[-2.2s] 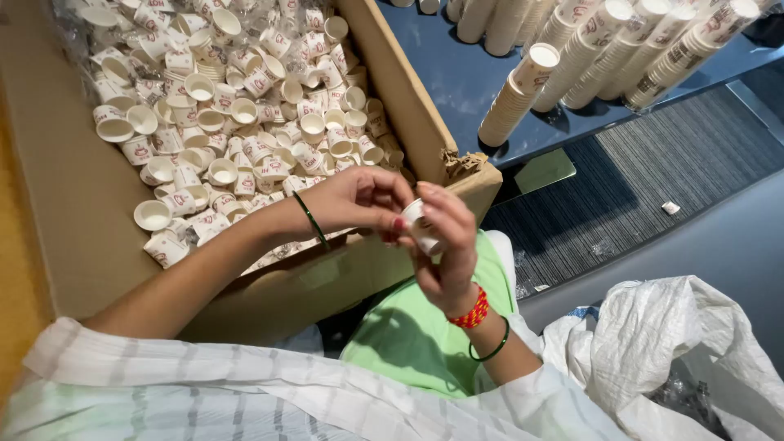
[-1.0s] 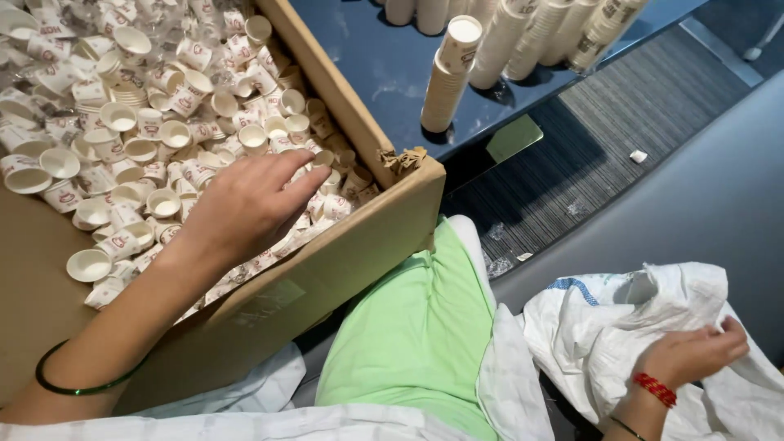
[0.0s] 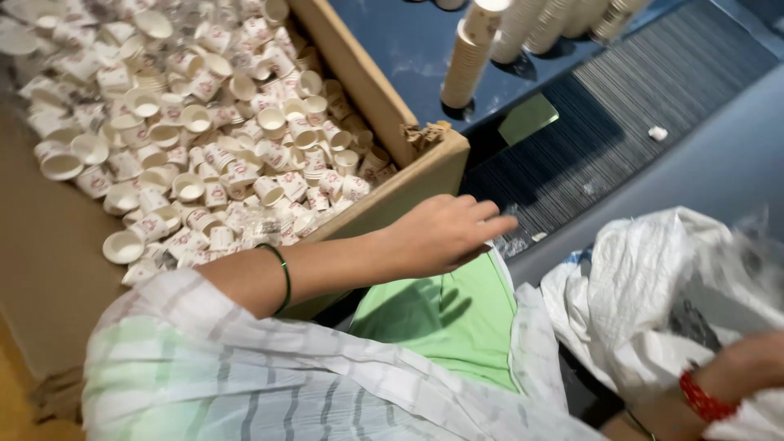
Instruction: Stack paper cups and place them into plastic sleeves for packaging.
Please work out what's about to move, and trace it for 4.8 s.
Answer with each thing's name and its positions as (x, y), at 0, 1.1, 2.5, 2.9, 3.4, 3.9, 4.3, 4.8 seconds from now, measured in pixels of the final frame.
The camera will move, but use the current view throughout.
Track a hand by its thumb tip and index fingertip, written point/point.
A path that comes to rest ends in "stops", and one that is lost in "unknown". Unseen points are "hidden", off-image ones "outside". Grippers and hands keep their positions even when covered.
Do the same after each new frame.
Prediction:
tall stack of paper cups: (469, 54) (469, 54) (469, 54) (469, 54) (469, 54) (469, 67) (499, 117) (517, 288)
clear printed plastic sleeve: (750, 263) (548, 187) (428, 250) (478, 261) (584, 92) (474, 51) (501, 114) (524, 291)
left hand: (480, 251)/(510, 227) (470, 205)/(471, 205) (478, 214)/(493, 192) (467, 191)/(455, 185) (478, 20)/(475, 16) (436, 82)/(438, 79) (458, 97)/(461, 86) (538, 200)/(543, 185)
right hand: outside outside (484, 202)/(492, 203) (501, 204)/(507, 201) (525, 63)/(519, 46) (476, 96)/(476, 81) (496, 110)/(490, 98) (589, 200)/(584, 198)

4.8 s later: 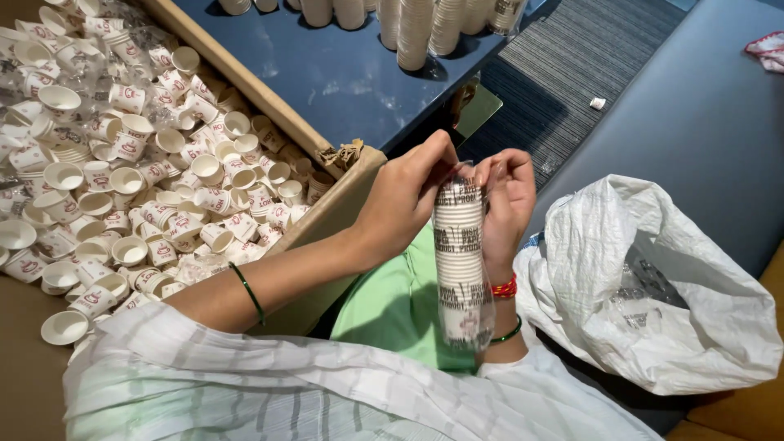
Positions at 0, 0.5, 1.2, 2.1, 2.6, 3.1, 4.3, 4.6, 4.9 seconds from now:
tall stack of paper cups: (461, 263) (430, 280) (526, 258) (502, 221) (435, 235) (470, 254) (461, 238) (454, 186) (457, 204)
clear printed plastic sleeve: (463, 263) (428, 281) (526, 259) (499, 216) (436, 232) (468, 255) (458, 235) (451, 179) (454, 195)
left hand: (450, 177)/(447, 162) (444, 181)/(444, 173) (458, 166)/(454, 170) (424, 139)/(424, 139) (474, 207)/(470, 154) (479, 224)/(467, 219) (472, 221)/(459, 218) (455, 176)/(445, 174) (452, 170)/(422, 119)
right hand: (497, 164)/(493, 164) (489, 224)/(446, 204) (481, 214)/(457, 197) (511, 202)/(502, 182) (504, 198)/(506, 172) (507, 185)/(513, 187) (480, 191)/(493, 178) (432, 220)/(474, 151) (446, 221)/(476, 158)

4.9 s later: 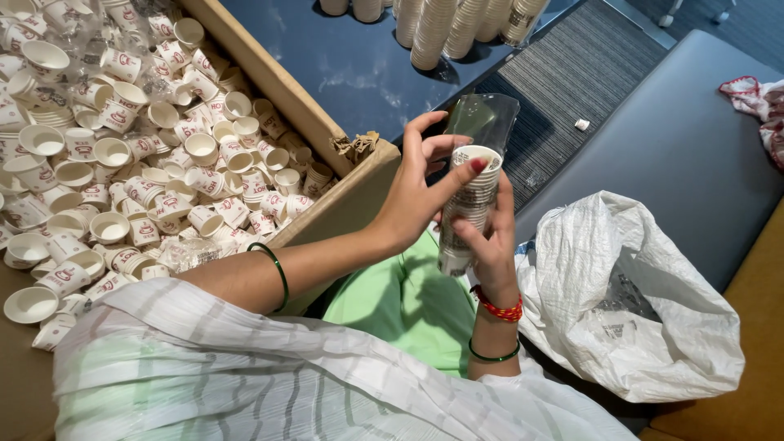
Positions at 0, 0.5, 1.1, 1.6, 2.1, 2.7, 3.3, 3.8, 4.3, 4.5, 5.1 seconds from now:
tall stack of paper cups: (469, 206) (467, 226) (467, 231) (472, 229) (471, 222) (467, 254) (450, 270) (449, 277) (509, 255) (508, 237) (474, 152)
clear printed plastic sleeve: (472, 196) (467, 218) (467, 231) (472, 229) (471, 222) (467, 254) (450, 270) (449, 277) (509, 255) (508, 237) (477, 152)
left hand: (479, 170)/(452, 118) (456, 151)/(474, 152) (464, 169)/(464, 168) (478, 188)/(471, 178) (480, 192)/(466, 179) (484, 194)/(469, 186) (489, 207)/(482, 204) (489, 206)/(481, 206) (490, 236)/(524, 208) (481, 231)/(519, 195) (486, 201)/(475, 141)
right hand: (458, 221)/(494, 163) (472, 235)/(465, 183) (470, 240)/(465, 180) (475, 237)/(468, 178) (462, 234)/(476, 172) (492, 216)/(476, 176) (487, 241)/(502, 211) (505, 224)/(494, 215) (536, 195)/(500, 171) (534, 204)/(509, 176) (492, 193)/(493, 173)

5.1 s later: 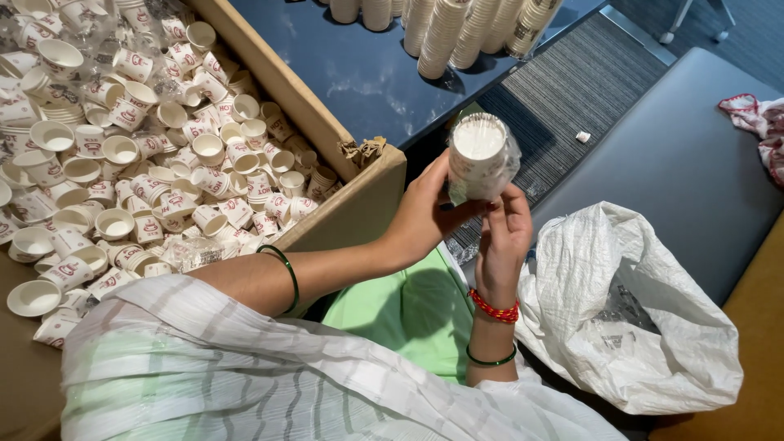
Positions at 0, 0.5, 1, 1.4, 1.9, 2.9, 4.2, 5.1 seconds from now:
tall stack of paper cups: (479, 159) (446, 150) (494, 110) (472, 36) (446, 46) stops
clear printed plastic sleeve: (481, 159) (446, 150) (494, 110) (472, 36) (446, 46) stops
left hand: (492, 207)/(482, 148) (455, 199)/(439, 171) (463, 213)/(426, 168) (472, 216)/(432, 174) (474, 236)/(445, 184) (28, 175)/(3, 146) (63, 200)/(38, 176) (97, 166)/(39, 78)
right hand: (496, 200)/(498, 180) (429, 210)/(447, 171) (453, 146)/(476, 129) (442, 74)/(469, 64) (439, 82)/(485, 63) (242, 41)/(233, 33) (235, 260)/(198, 277) (65, 98)/(60, 96)

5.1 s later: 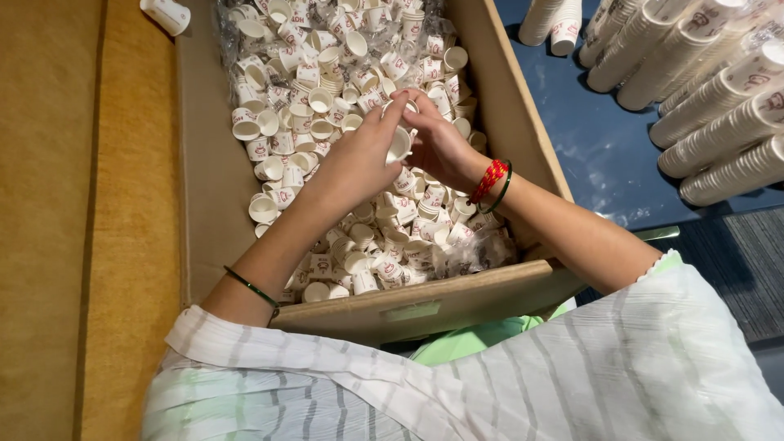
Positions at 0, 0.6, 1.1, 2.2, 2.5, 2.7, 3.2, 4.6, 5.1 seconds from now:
short stack of paper cups: (397, 132) (405, 94) (404, 99) (384, 120) (357, 137) (350, 176) hidden (383, 103) (373, 121)
left hand: (391, 166)/(400, 89) (368, 133)/(371, 99) (376, 149)/(366, 114) (384, 154)/(368, 96) (337, 145)/(349, 121) (329, 175)/(338, 165) (347, 174)/(348, 170) (373, 144)/(360, 76) (350, 142)/(366, 98)
right hand: (405, 108)/(393, 100) (444, 60)/(417, 64) (446, 56)/(408, 65) (403, 123)/(387, 78) (405, 118)/(399, 97) (411, 196)/(401, 159) (412, 158)/(406, 143) (398, 102)/(395, 47) (396, 96)/(387, 75)

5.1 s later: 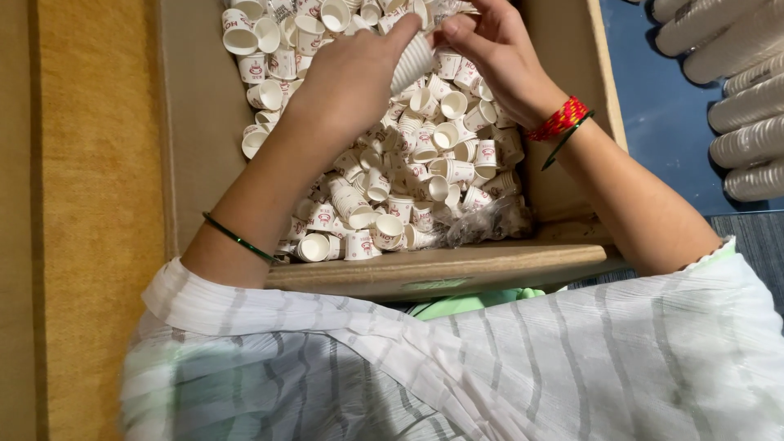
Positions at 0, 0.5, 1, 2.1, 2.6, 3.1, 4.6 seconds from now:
short stack of paper cups: (410, 61) (389, 106) (388, 106) (387, 101) (390, 98) (363, 37) (449, 36)
handful of paper cups: hidden hidden hidden (405, 230) (404, 223) (462, 95) outside
left hand: (377, 83)/(407, 29) (367, 103)/(376, 86) (363, 106)/(377, 86) (359, 114)/(377, 81) (359, 98)/(388, 57) (317, 49)/outside (418, 76)/outside
right hand: (446, 33)/(439, 3) (432, 202)/(410, 169) (437, 222)/(414, 194) (398, 241)/(400, 225) (395, 236)/(395, 220) (484, 110)/(425, 91) outside

